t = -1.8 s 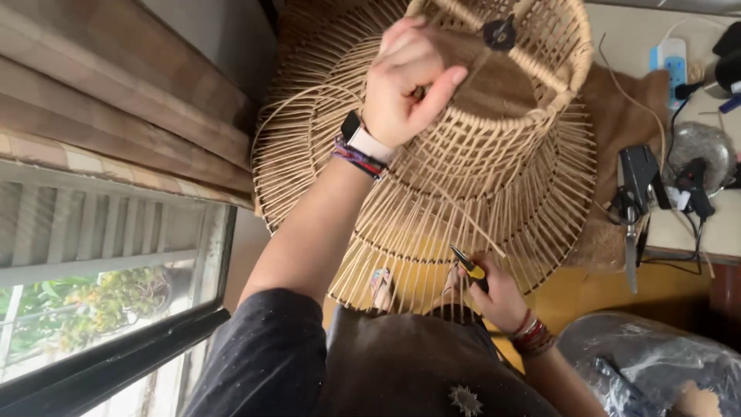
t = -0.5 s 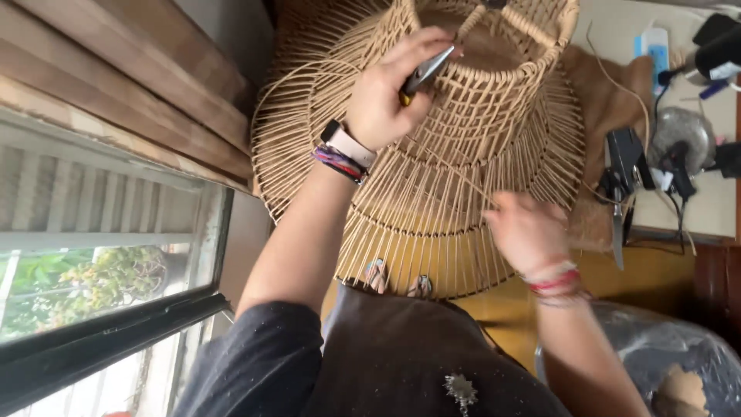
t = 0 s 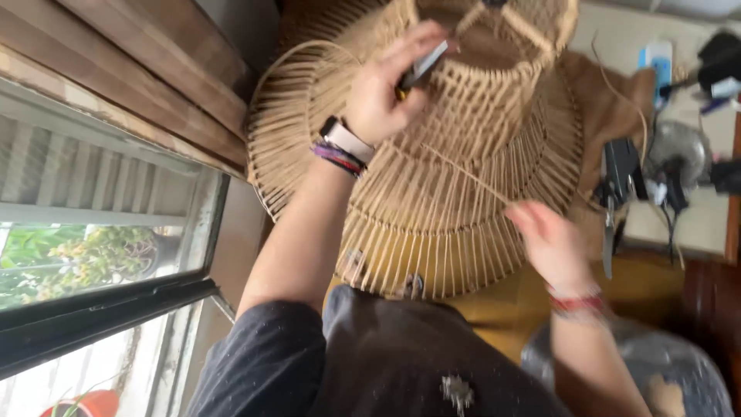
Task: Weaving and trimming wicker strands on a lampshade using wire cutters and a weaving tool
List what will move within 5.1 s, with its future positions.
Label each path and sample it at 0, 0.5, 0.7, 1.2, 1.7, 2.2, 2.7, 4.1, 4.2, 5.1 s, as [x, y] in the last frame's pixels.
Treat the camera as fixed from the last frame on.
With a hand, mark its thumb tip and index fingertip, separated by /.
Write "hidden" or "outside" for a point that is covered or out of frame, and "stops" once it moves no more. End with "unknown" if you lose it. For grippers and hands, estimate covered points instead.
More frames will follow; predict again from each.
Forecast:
woven wicker lampshade: [434, 122] [426, 106] [425, 107] [429, 114] [429, 106] [430, 121] stops
yellow and black needle-nose pliers: [410, 83] [391, 77] [392, 86] [400, 96] [391, 81] [370, 170] stops
long wicker strand: [475, 181] [471, 190] [419, 165] [424, 151] [432, 152] [430, 160] [440, 156] [433, 151] [484, 181] [474, 177]
left hand: [414, 95]/[449, 51] [400, 82]/[445, 54] [401, 87]/[445, 57] [401, 96]/[447, 56] [395, 89]/[441, 54] [372, 165]/[390, 140] stops
right hand: [516, 216]/[508, 216] [492, 222]/[488, 217] [427, 168]/[432, 163] [437, 164]/[438, 162] [443, 166]/[445, 166] [447, 172]/[448, 174] [456, 171]/[463, 168] [445, 151]/[448, 153] [515, 199]/[518, 197] [496, 196]/[501, 193]

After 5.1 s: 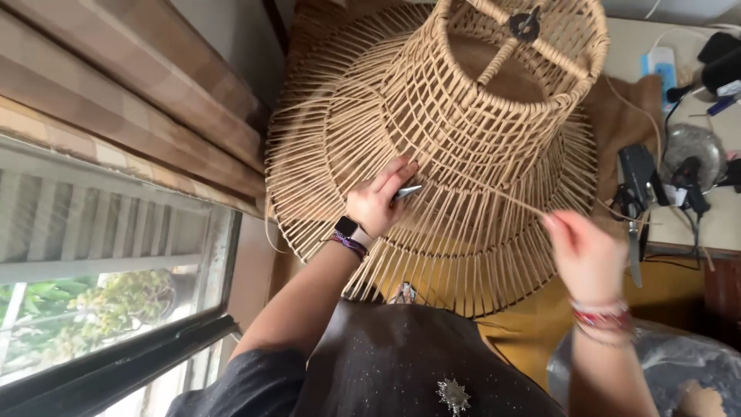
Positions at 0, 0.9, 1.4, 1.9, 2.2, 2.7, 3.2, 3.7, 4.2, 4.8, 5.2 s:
long wicker strand: [504, 195] [496, 198] [511, 202] [512, 216] [461, 174] [475, 180] [490, 189] [493, 189] [502, 197] [486, 190] [507, 203]
right hand: [534, 215]/[539, 211] [516, 220]/[524, 215] [544, 231]/[550, 226] [546, 235]/[543, 238] [487, 191]/[486, 188] [507, 201]/[504, 198] [524, 215]/[524, 210] [530, 210]/[528, 207] [542, 220]/[533, 221] [517, 214]/[517, 213] [535, 231]/[536, 229]

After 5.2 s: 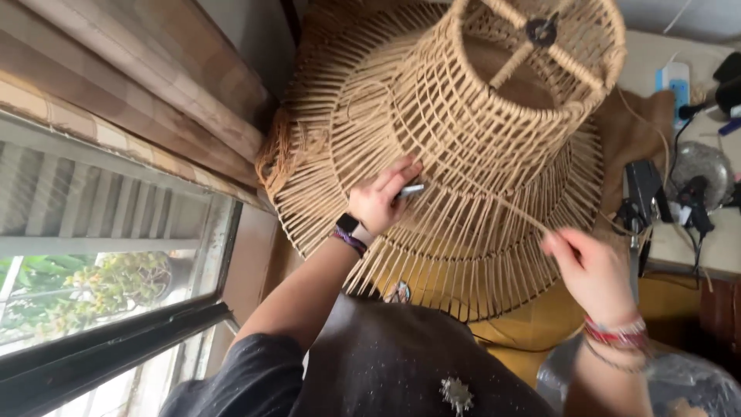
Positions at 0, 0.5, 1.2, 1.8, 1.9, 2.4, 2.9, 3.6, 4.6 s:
woven wicker lampshade: [459, 139] [461, 135] [462, 136] [449, 130] [449, 126] [443, 111] [450, 119] [445, 127] [422, 90]
yellow and black needle-nose pliers: [404, 192] [404, 189] [402, 186] [367, 171] [358, 154] [391, 123] [397, 122] [392, 180] [364, 104]
long wicker strand: [512, 208] [493, 194] [497, 185] [462, 178] [469, 179] [469, 185] [467, 183] [468, 185] [472, 179]
left hand: [405, 190]/[420, 168] [402, 187]/[419, 164] [400, 187]/[419, 167] [384, 176]/[395, 153] [380, 150]/[389, 137] [410, 123]/[414, 118] [402, 125]/[405, 123] [406, 193]/[420, 145] [379, 92]/[407, 63]
right hand: [538, 239]/[539, 237] [528, 222]/[519, 218] [519, 211]/[520, 208] [475, 188]/[480, 189] [475, 188]/[482, 186] [479, 190]/[482, 188] [476, 190]/[476, 190] [478, 191]/[479, 197] [479, 186]/[483, 208]

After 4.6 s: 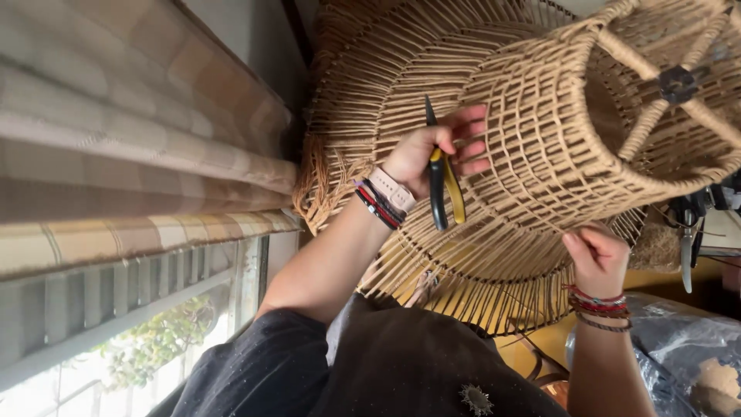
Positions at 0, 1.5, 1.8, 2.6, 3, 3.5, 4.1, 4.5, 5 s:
woven wicker lampshade: [509, 145] [515, 160] [512, 176] [514, 191] [515, 186] [530, 183] [553, 172] [548, 168] [548, 188]
yellow and black needle-nose pliers: [439, 160] [465, 223] [464, 229] [511, 265] [484, 271] [486, 271] [459, 192] [452, 234] [562, 347]
long wicker strand: [556, 225] [562, 230] [565, 228] [573, 229] [627, 232] [575, 274] [575, 274] [575, 274] [617, 358]
left hand: [458, 149]/[487, 112] [478, 207]/[492, 165] [479, 214]/[493, 168] [492, 246]/[539, 231] [476, 257]/[506, 235] [477, 272]/[489, 230] [451, 200]/[479, 165] [454, 236]/[470, 198] [556, 339]/[570, 334]
right hand: [566, 232]/[569, 255] [569, 232]/[594, 262] [576, 230]/[592, 257] [585, 229]/[601, 250] [641, 220]/[651, 216] [637, 205]/[687, 177] [635, 186]/[667, 167] [558, 255]/[571, 231] [620, 336]/[610, 328]

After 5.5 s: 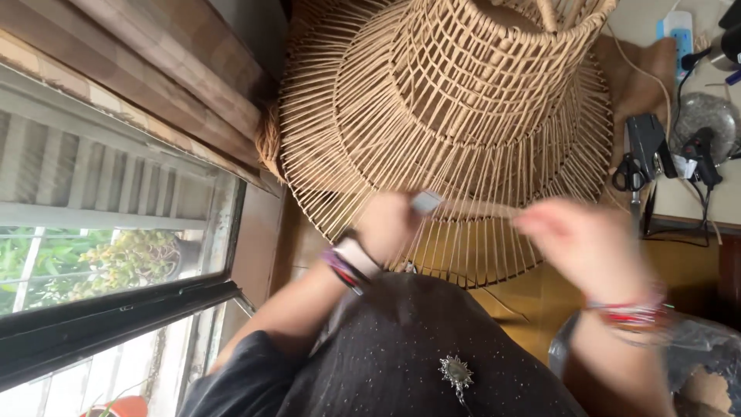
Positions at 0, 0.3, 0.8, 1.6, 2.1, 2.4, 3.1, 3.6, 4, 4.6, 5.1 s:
yellow and black needle-nose pliers: [421, 204] [447, 230] [437, 224] [454, 236] [427, 207] [449, 215] [417, 196] [391, 180] [405, 186] [431, 198] [394, 167]
long wicker strand: [480, 208] [468, 218] [475, 217] [474, 227] [466, 207] [464, 201] [466, 138] [456, 175] [442, 166] [448, 186] [389, 78]
left hand: [429, 211]/[427, 214] [426, 218]/[439, 198] [431, 215]/[436, 204] [436, 219]/[449, 200] [420, 208]/[450, 199] [322, 166]/[327, 169] [333, 161]/[326, 171] [371, 190]/[369, 157] [383, 191]/[388, 185] [436, 201]/[436, 194] [396, 112]/[410, 115]
right hand: [525, 225]/[524, 223] [495, 216]/[497, 210] [512, 219]/[510, 212] [496, 217]/[496, 209] [492, 207]/[499, 199] [483, 196]/[481, 193] [550, 182]/[552, 180] [506, 185]/[508, 182] [520, 184]/[528, 181] [464, 183]/[463, 181] [391, 211]/[399, 179]

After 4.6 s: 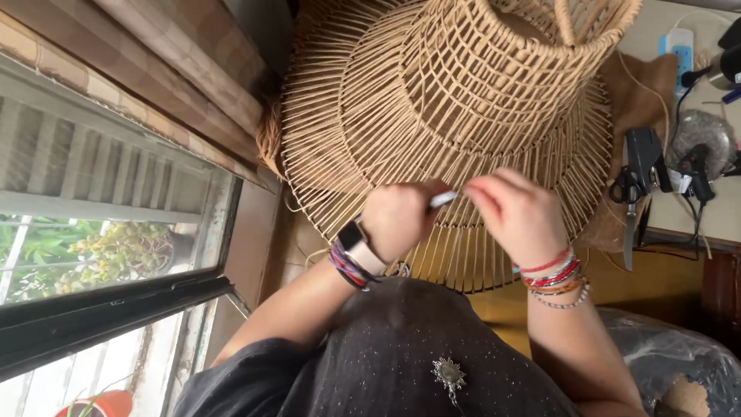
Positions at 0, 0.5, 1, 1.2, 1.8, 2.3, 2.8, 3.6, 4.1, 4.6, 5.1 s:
yellow and black needle-nose pliers: [438, 202] [402, 169] [438, 162] [432, 156] [460, 172] [472, 186] [464, 166] [491, 183] [551, 221] [522, 179] [568, 189]
long wicker strand: [459, 191] [416, 97] [408, 89] [415, 89] [425, 94] [424, 111] [427, 108] [430, 108] [500, 159] [477, 145] [511, 150]
left hand: [442, 205]/[442, 198] [408, 114]/[421, 118] [409, 93]/[407, 92] [411, 96]/[408, 93] [401, 78]/[404, 64] [427, 119]/[420, 119] [428, 110]/[421, 108] [450, 140]/[444, 140] [481, 141]/[481, 135] [474, 152]/[468, 150] [486, 146]/[481, 140]
right hand: [471, 188]/[470, 187] [396, 213]/[405, 181] [429, 200]/[415, 182] [424, 198]/[413, 170] [467, 209]/[469, 189] [471, 218]/[455, 196] [473, 200]/[466, 186] [508, 219]/[477, 197] [562, 243]/[566, 215] [548, 209]/[518, 204] [578, 212]/[572, 185]

